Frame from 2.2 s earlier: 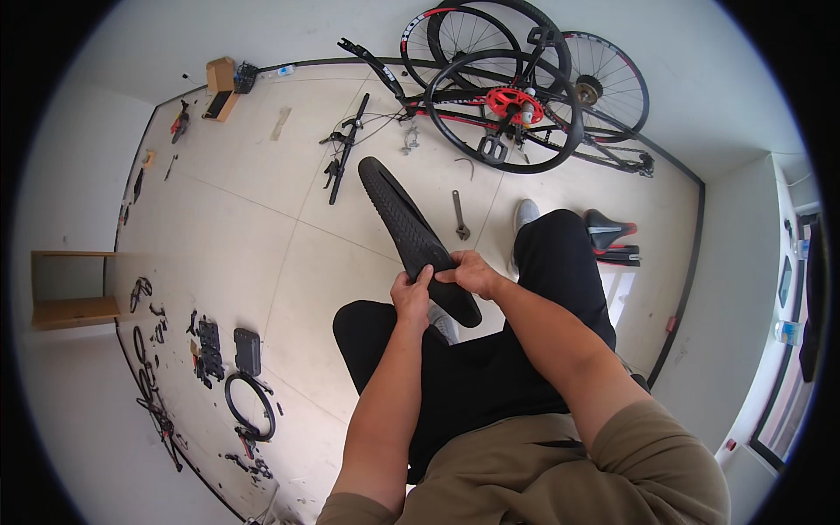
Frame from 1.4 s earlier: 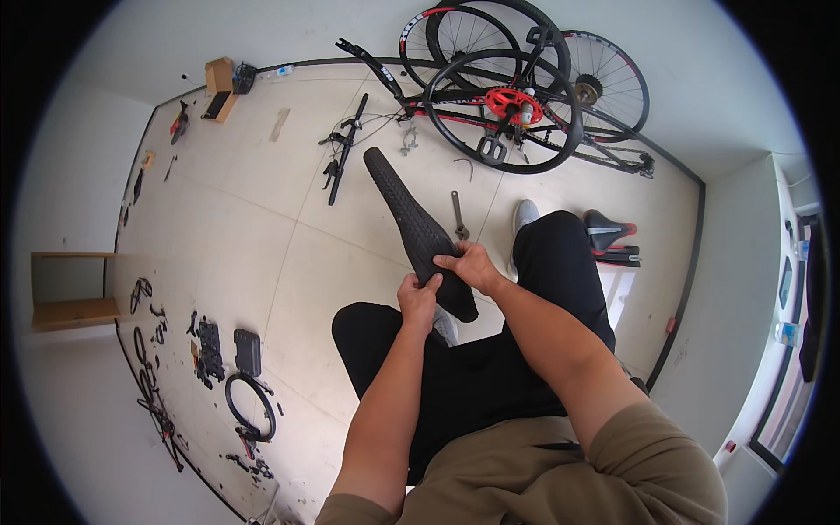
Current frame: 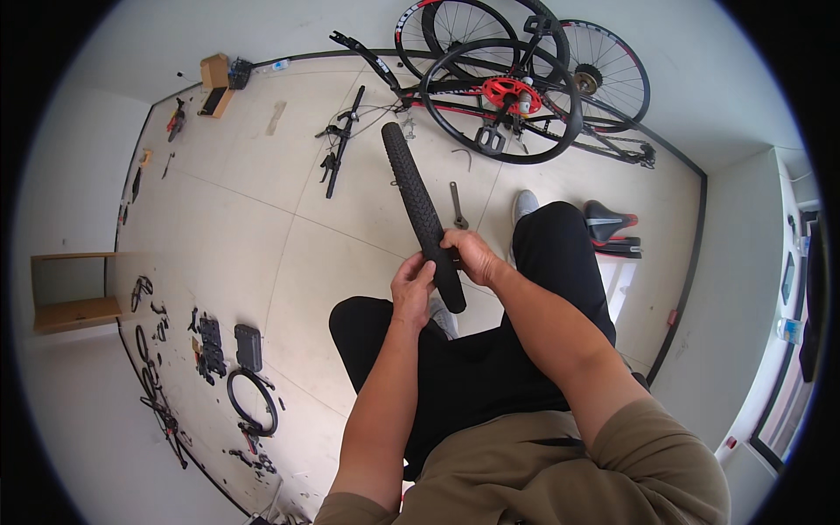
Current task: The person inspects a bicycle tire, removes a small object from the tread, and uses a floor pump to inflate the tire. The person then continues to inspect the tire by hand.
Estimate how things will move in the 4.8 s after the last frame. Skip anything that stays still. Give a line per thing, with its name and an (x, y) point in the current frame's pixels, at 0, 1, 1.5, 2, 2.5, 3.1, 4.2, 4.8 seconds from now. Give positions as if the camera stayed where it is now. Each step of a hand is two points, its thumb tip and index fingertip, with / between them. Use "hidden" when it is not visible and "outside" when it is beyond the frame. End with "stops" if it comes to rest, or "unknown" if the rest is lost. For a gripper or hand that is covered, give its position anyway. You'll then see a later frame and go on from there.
black knobby bicycle tire: (423, 217) (400, 231) (399, 239) (396, 245) (412, 239) stops
left hand: (430, 262)/(427, 251) (384, 255)/(397, 249) (393, 253)/(396, 249) (397, 253)/(398, 255) (415, 258)/(419, 253) (419, 259)/(412, 259) (429, 263)/(423, 264) (432, 262)/(432, 254)
right hand: (443, 240)/(437, 244) (424, 283)/(427, 262) (425, 298)/(425, 277) (416, 293)/(422, 269) (431, 256)/(434, 252) (432, 247)/(431, 248) (440, 258)/(452, 250) (434, 253)/(439, 247)

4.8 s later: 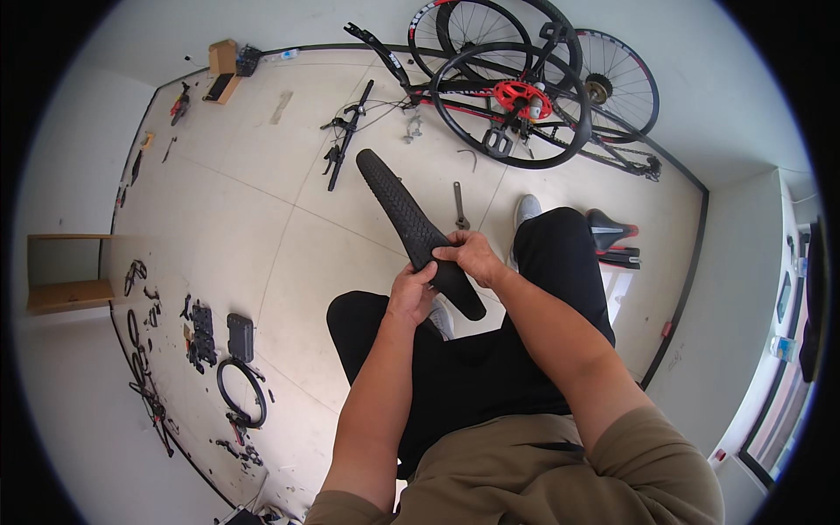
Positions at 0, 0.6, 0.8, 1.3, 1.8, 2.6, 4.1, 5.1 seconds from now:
black knobby bicycle tire: (419, 234) (419, 234) (419, 235) (416, 234) (420, 226) (410, 230) (315, 357) (324, 367)
left hand: (434, 261)/(434, 252) (431, 258)/(435, 251) (431, 260)/(434, 250) (427, 256)/(420, 247) (421, 256)/(419, 250) (410, 247)/(393, 242) (299, 379)/(282, 370) (321, 407)/(300, 403)
right hand: (436, 252)/(441, 246) (437, 244)/(435, 241) (438, 242)/(434, 240) (435, 235)/(430, 236) (433, 226)/(426, 240) (473, 167)/(465, 166) (477, 232)/(475, 224) (483, 239)/(481, 231)

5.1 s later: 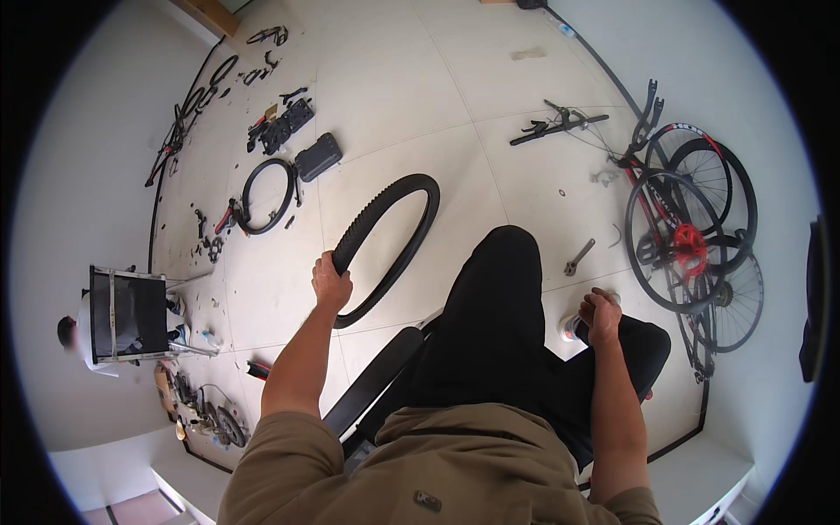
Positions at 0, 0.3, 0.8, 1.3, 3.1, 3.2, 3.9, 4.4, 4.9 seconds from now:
black knobby bicycle tire: (385, 248) (383, 251) (368, 285) (376, 254) (376, 270) (375, 270) (393, 252) (388, 272) (376, 284)
left hand: (345, 273)/(333, 253) (342, 279)/(329, 259) (344, 293)/(324, 266) (344, 241)/(333, 228) (364, 262)/(349, 238) (363, 261)/(349, 238) (338, 297)/(315, 276) (368, 265)/(349, 238) (342, 293)/(325, 269)

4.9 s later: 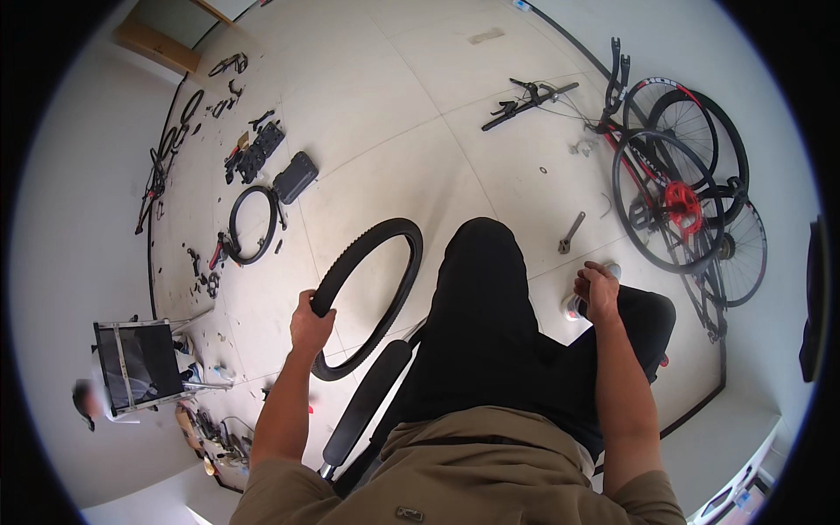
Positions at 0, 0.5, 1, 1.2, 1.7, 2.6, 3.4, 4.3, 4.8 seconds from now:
black knobby bicycle tire: (366, 297) (358, 322) (368, 273) (375, 252) (380, 271) (370, 309) (393, 245) (380, 274) (375, 288)
left hand: (335, 312)/(314, 291) (346, 306)/(329, 287) (333, 284)/(314, 270) (335, 311)/(313, 298) (355, 286)/(335, 267) (362, 291)/(349, 274) (352, 290)/(333, 276) (339, 325)/(310, 297) (357, 294)/(338, 269)

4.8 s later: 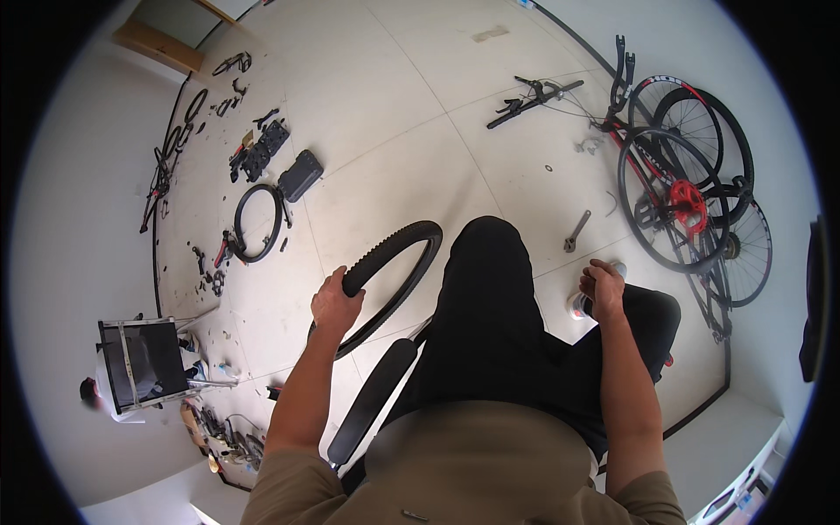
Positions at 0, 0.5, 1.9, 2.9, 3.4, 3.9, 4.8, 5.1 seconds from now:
black knobby bicycle tire: (381, 286) (387, 274) (376, 290) (377, 299) (399, 246) (389, 269) (364, 311) (374, 292)
left hand: (362, 293)/(343, 267) (367, 266)/(351, 257) (335, 337)/(317, 328) (355, 295)/(338, 285) (357, 300)/(336, 290) (361, 282)/(341, 269) (344, 312)/(325, 299) (355, 281)/(336, 273)

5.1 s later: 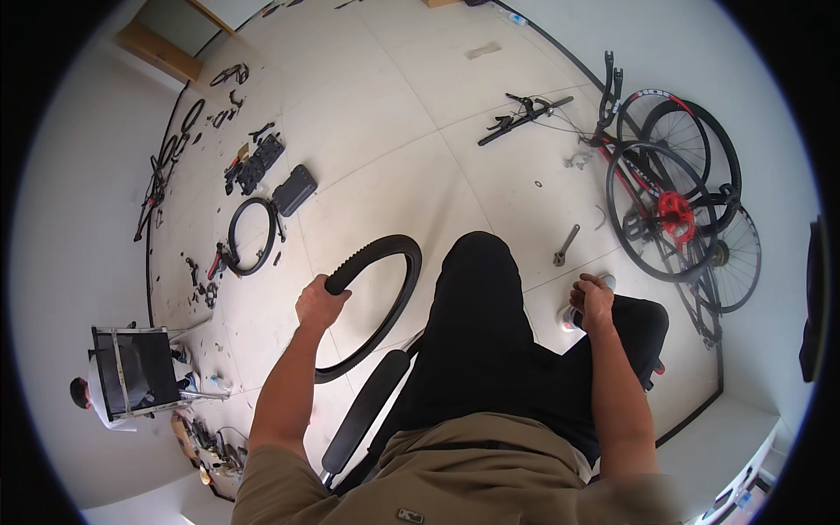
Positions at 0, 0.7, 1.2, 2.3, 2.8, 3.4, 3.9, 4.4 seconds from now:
black knobby bicycle tire: (367, 306) (389, 264) (386, 271) (368, 290) (371, 290) (367, 258) (368, 232) (364, 231)
left hand: (349, 295)/(330, 287) (357, 297)/(328, 275) (350, 283)/(334, 267) (334, 289)/(312, 282) (333, 294)/(314, 286) (326, 280)/(305, 275) (335, 284)/(320, 278) (334, 283)/(316, 277)
right hand: (581, 282)/(579, 275) (578, 282)/(576, 275) (576, 281)/(575, 273) (578, 281)/(577, 274) (579, 276)/(577, 268) (693, 377)/(694, 365) (665, 391)/(663, 381) (661, 389)/(660, 380)

